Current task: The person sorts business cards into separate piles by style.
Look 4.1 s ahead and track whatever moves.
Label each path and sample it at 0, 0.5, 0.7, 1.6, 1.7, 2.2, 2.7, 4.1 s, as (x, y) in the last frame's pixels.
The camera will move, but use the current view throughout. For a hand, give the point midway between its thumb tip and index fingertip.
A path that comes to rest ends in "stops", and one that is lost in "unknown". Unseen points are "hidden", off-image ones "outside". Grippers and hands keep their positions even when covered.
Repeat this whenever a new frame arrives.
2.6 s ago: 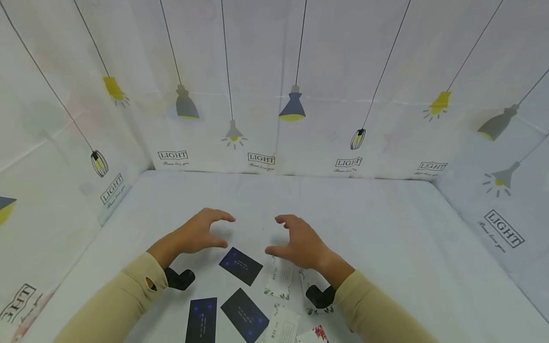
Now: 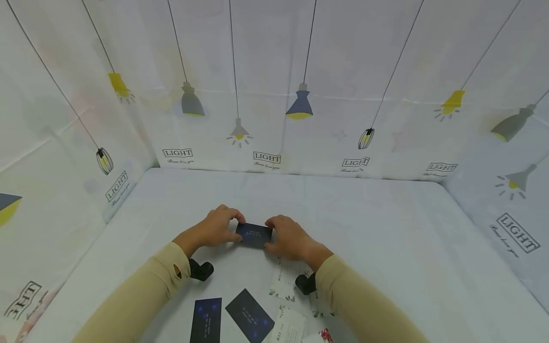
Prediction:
dark blue business card: (254, 235) (266, 222) (266, 222) (259, 220) (258, 220) (258, 217) (259, 213) (259, 211)
left hand: (251, 231) (254, 219) (254, 219) (256, 217) (257, 217) (259, 215) (256, 213) (257, 224)
right hand: (272, 233) (277, 221) (275, 224) (276, 215) (275, 216) (271, 219) (275, 213) (270, 222)

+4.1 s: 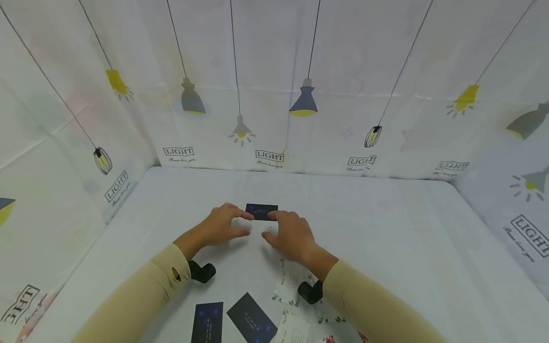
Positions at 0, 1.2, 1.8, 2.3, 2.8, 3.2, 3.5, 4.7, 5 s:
dark blue business card: (251, 319) (252, 319) (252, 312) (253, 306) (260, 288) (254, 294) (253, 297) stops
left hand: (259, 225) (256, 301) (251, 301) (250, 298) (252, 286) (254, 283) (253, 284) (249, 292) (250, 291)
right hand: (273, 223) (265, 303) (270, 290) (266, 296) stops

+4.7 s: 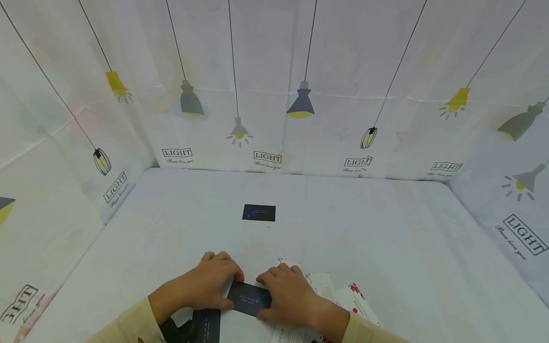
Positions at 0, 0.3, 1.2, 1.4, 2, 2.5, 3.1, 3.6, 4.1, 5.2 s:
dark blue business card: (250, 299) (250, 298) (250, 283) (252, 274) (252, 257) (254, 248) (259, 223) (260, 213) stops
left hand: (247, 290) (248, 290) (252, 278) (253, 269) (253, 254) (253, 245) (253, 222) (255, 210) stops
right hand: (263, 295) (263, 295) (267, 279) (268, 271) (274, 255) (278, 244) (281, 223) (281, 211) stops

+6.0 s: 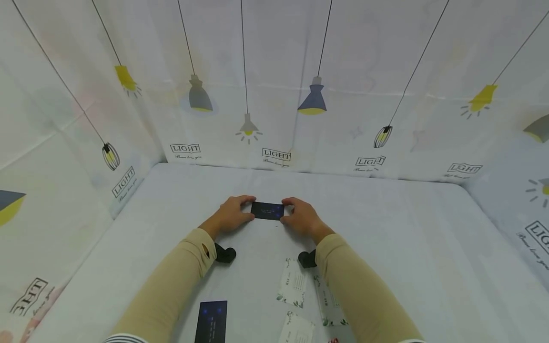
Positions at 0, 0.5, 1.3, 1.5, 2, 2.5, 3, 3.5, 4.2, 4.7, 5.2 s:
dark blue business card: (212, 324) (212, 324) (212, 324) (212, 324) (212, 324) (211, 324) (220, 317) (224, 314) (230, 306) (237, 294) (239, 293)
left hand: (263, 206) (257, 210) (232, 265) (229, 279) (225, 291) (225, 291) (226, 290) (225, 290) (223, 286) (223, 285) (229, 284)
right hand: (289, 209) (283, 213) (242, 283) (235, 302) (231, 314) (224, 319) (232, 309) (239, 301) (251, 287) (265, 267) (257, 285)

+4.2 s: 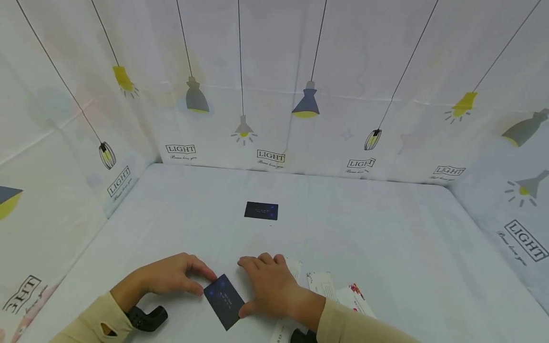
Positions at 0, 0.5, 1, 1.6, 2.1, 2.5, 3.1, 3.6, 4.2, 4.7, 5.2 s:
dark blue business card: (225, 302) (232, 291) (233, 290) (234, 288) (234, 284) (226, 292) (226, 288) (229, 286) (230, 284) (234, 264) (248, 235)
left hand: (219, 282) (219, 282) (224, 280) (225, 281) (225, 275) (223, 270) (228, 290) (228, 284) (228, 280) (232, 263) (245, 235)
right hand: (246, 283) (260, 264) (252, 281) (251, 285) (254, 280) (254, 277) (253, 277) (252, 277) (252, 277) (256, 262) (269, 233)

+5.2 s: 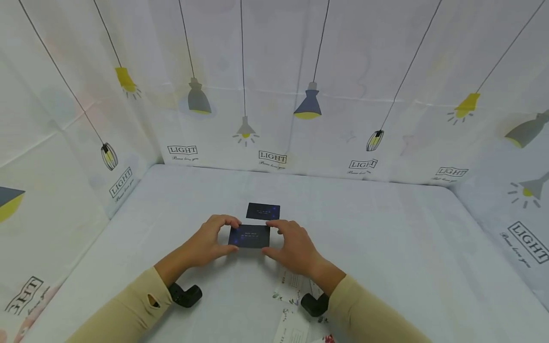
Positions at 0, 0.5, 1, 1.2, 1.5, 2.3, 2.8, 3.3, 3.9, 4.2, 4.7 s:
dark blue business card: (250, 236) (259, 219) (264, 213) stops
white business card with green leaves: (287, 285) (287, 285) (287, 285) (287, 285) (287, 285) (287, 285) (287, 285) (287, 285) (294, 282) (288, 275) (287, 260)
left hand: (246, 236) (255, 217) (260, 211) (259, 211) (260, 209) (258, 208) (259, 208) (261, 215) (273, 236) (276, 244) (282, 257)
right hand: (271, 235) (281, 217) (284, 213) (284, 213) (285, 211) (284, 210) (283, 210) (286, 228) (290, 270) (290, 263) (294, 252)

